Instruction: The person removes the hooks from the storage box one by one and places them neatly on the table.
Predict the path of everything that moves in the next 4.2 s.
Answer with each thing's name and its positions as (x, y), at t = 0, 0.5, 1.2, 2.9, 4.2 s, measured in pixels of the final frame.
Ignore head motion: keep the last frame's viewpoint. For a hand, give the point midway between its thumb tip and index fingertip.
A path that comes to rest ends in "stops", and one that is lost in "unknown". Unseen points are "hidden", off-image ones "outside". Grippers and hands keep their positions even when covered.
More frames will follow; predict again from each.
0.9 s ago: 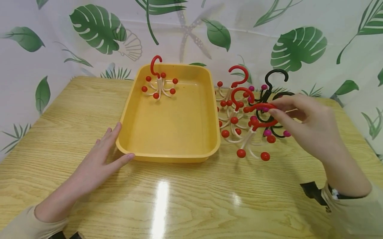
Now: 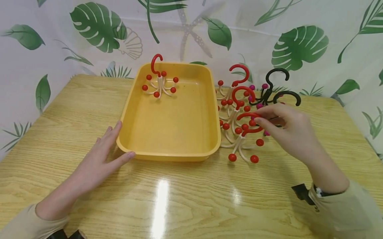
right hand: (256, 118) (256, 119) (257, 119) (257, 121) (204, 81)

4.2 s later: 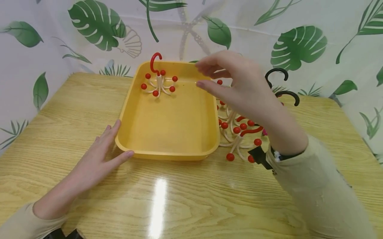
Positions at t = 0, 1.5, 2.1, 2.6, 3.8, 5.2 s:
red and white multi-prong hook: (159, 79) (159, 79) (158, 79) (156, 86) (167, 108) (281, 144)
right hand: (203, 81) (160, 69) (155, 72) (157, 72) (171, 86) (319, 117)

